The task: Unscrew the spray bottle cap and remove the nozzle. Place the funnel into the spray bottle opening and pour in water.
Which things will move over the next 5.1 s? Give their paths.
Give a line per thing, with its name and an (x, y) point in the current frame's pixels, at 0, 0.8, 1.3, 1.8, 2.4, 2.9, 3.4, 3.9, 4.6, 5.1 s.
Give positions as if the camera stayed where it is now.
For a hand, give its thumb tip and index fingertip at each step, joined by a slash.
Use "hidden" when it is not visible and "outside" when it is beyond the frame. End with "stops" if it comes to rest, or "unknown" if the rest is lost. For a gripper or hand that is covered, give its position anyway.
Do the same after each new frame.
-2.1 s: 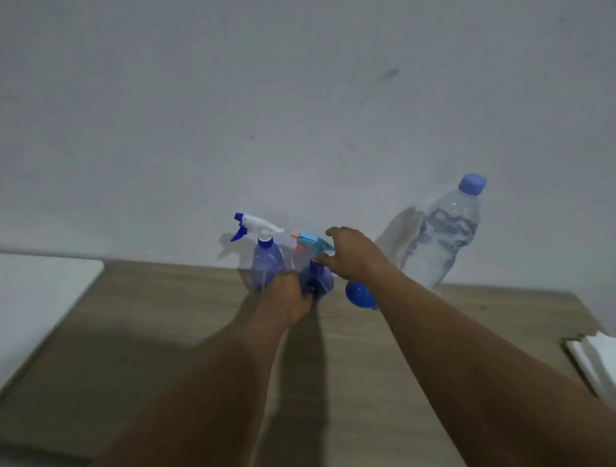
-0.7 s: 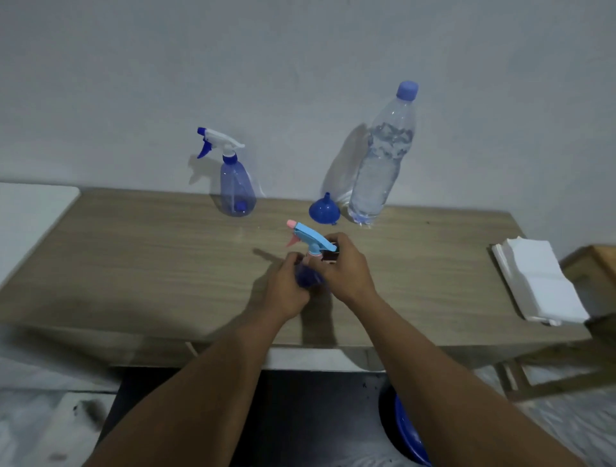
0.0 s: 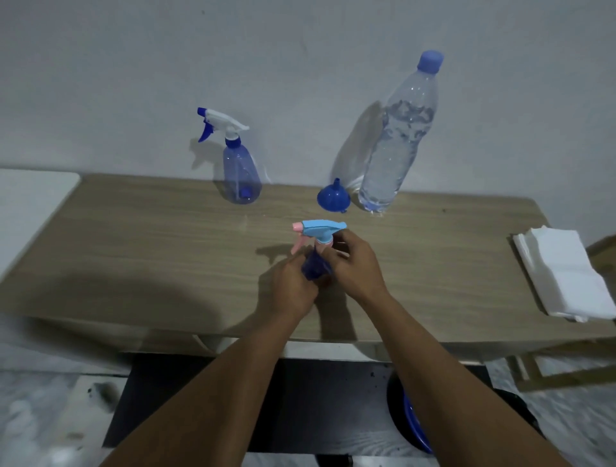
purple spray bottle body: (315, 265) (315, 266) (316, 265) (315, 263) (317, 263) (326, 257) (316, 254) (311, 251) stops
light blue and pink spray nozzle: (321, 231) (327, 235) (330, 234) (330, 233) (319, 230) (378, 143) (367, 246) (356, 257) (367, 258) (367, 258)
left hand: (321, 274)/(317, 256) (331, 277)/(326, 252) (326, 275)/(327, 247) (325, 278)/(321, 248) (320, 277)/(320, 253) (325, 276)/(322, 251) (322, 275)/(309, 246) stops
right hand: (318, 246)/(322, 235) (323, 247)/(336, 231) (324, 246)/(327, 235) (324, 247)/(331, 236) (324, 241)/(334, 209) (373, 162)/(397, 127) (373, 259)/(378, 250) (359, 256)/(377, 230) (319, 204)/(335, 188) (324, 193)/(343, 167)

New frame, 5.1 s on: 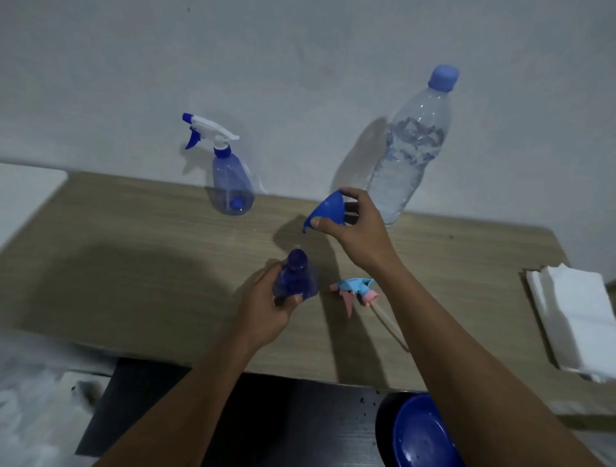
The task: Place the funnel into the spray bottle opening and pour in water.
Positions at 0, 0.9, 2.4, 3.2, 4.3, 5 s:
purple spray bottle body: (296, 277) (286, 292) hidden (314, 292) stops
blue plastic funnel: (328, 211) (297, 246) (292, 244) stops
large clear water bottle: (409, 156) (409, 156) (413, 156) (509, 247) (480, 256) (483, 253)
light blue bottle cap: (444, 78) (444, 78) (439, 78) (576, 160) (612, 179) (604, 175)
left hand: (299, 299)/(295, 269) (295, 299)/(295, 270) (404, 202)/(380, 166) (496, 291)/(460, 246) (495, 299)/(455, 244) (498, 273)/(467, 236)
right hand: (313, 218)/(338, 189) (280, 279)/(315, 227) (411, 141)/(445, 89) (519, 235)/(577, 178) (564, 184)/(556, 172) (560, 176)/(550, 162)

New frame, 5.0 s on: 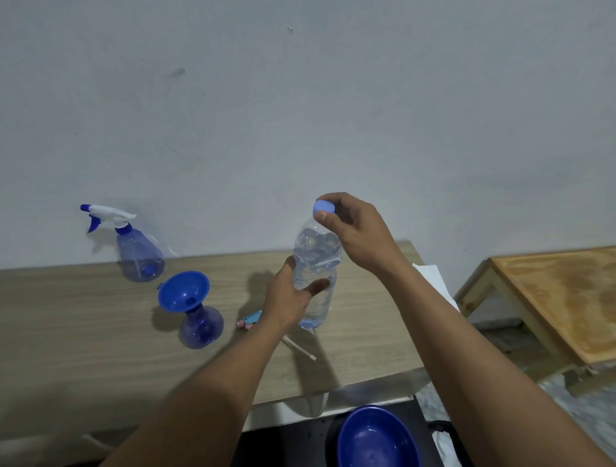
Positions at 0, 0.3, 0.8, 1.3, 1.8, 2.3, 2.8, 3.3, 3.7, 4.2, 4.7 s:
large clear water bottle: (316, 267) (317, 264) (315, 263) (316, 262) (317, 262) (316, 260) (316, 264) (310, 263) (307, 261) (292, 261) (284, 285)
light blue bottle cap: (323, 209) (324, 207) (324, 204) (324, 204) (370, 274) (344, 338) stops
left hand: (331, 278)/(312, 257) (331, 276)/(313, 255) (331, 274)/(312, 254) (331, 275)/(311, 253) (328, 282)/(312, 263) (326, 279)/(300, 259) (268, 301)/(234, 290) (212, 291)/(168, 278) (209, 291)/(184, 282) (205, 292)/(181, 285) (203, 295)/(182, 288)
right hand: (319, 211)/(319, 204) (320, 209)/(324, 204) (318, 206)/(324, 199) (318, 203)/(320, 195) (367, 277)/(369, 265) (340, 342)/(346, 332) (304, 272)/(348, 219) (294, 264)/(327, 214) (288, 257)/(312, 206) (266, 264)/(252, 202) (248, 289)/(218, 241)

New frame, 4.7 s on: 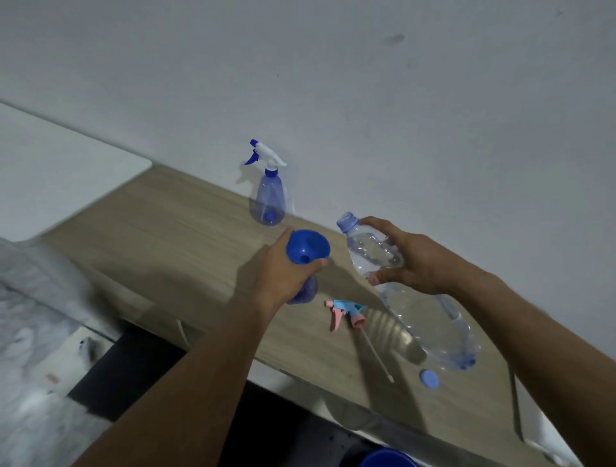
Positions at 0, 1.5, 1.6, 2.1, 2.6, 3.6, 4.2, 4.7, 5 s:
large clear water bottle: (409, 294) (415, 299) (415, 299) (417, 295) (397, 257) (391, 230) (387, 222) stops
left hand: (323, 262)/(307, 247) (324, 262)/(310, 244) (324, 263)/(308, 245) (324, 261)/(309, 242) (324, 262)/(309, 245) (326, 262)/(313, 246) (312, 285)/(280, 236) (301, 288)/(298, 273) (299, 291)/(299, 274)
right hand: (368, 278)/(361, 219) (370, 279)/(346, 228) (370, 280)/(347, 229) (373, 278)/(348, 227) (372, 250)/(379, 188) (375, 220)/(440, 174) (299, 248)/(336, 210) (285, 254)/(313, 225) (284, 256)/(312, 210)

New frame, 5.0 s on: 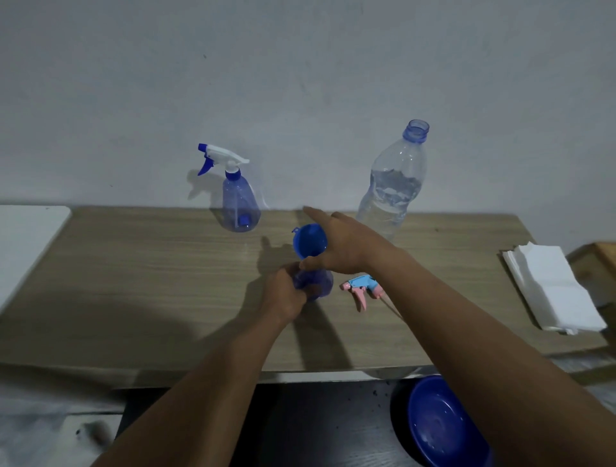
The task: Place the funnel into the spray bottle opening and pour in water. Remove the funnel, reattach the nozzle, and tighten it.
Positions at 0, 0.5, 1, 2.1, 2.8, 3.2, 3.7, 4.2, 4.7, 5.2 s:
purple spray bottle body: (315, 282) (301, 282) (298, 283) (311, 289) (314, 291) (314, 294) (315, 293) (318, 292) (315, 293) (309, 296)
light blue and pink spray nozzle: (362, 284) (362, 284) (362, 284) (364, 288) (336, 176) (314, 236) (308, 258) (313, 258) (316, 254) (321, 256)
blue plastic funnel: (310, 242) (323, 220) (317, 246) (314, 259) stops
left hand: (320, 289)/(312, 272) (308, 293)/(299, 273) (300, 293)/(295, 270) (316, 299)/(309, 275) (316, 304)/(311, 278) stops
right hand: (301, 264)/(305, 203) (319, 241)/(328, 205) (307, 262)/(322, 238) (365, 298)/(371, 287) (336, 202)/(349, 168) (316, 254)/(320, 222) (314, 271)/(308, 251) (313, 273)/(314, 260) (309, 276)/(318, 268) (307, 275)/(319, 262)

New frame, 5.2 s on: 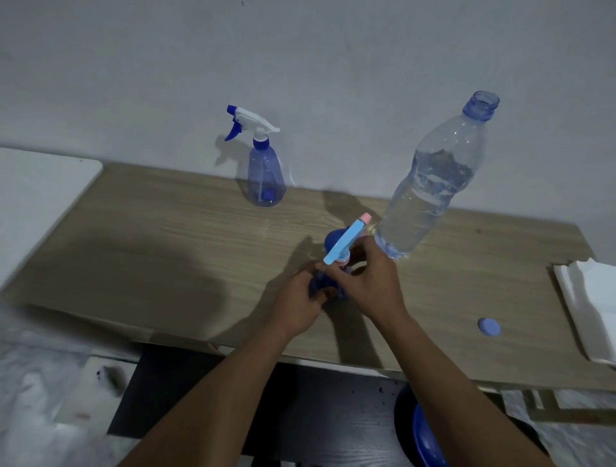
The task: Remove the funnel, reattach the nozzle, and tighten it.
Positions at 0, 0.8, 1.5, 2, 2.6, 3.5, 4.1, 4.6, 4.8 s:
purple spray bottle body: (326, 283) (325, 279) (328, 279) (330, 298) (314, 397) (333, 417) (333, 412) (256, 358) (210, 292)
light blue and pink spray nozzle: (346, 242) (345, 239) (343, 238) (345, 242) (250, 308) (273, 319) (273, 317) (222, 263) (187, 225)
left hand: (331, 290)/(333, 269) (336, 289)/(332, 262) (327, 296)/(331, 263) (311, 301)/(292, 271) (164, 310)/(134, 285) (158, 335)/(131, 305) (156, 337)/(129, 306) (193, 334)/(183, 293) (199, 320)/(197, 275)
right hand: (327, 261)/(342, 249) (333, 257)/(336, 249) (338, 257)/(334, 248) (330, 249)/(337, 239) (225, 328)/(257, 323) (241, 334)/(265, 337) (237, 335)/(266, 323) (218, 271)/(219, 286) (188, 238)/(181, 237)

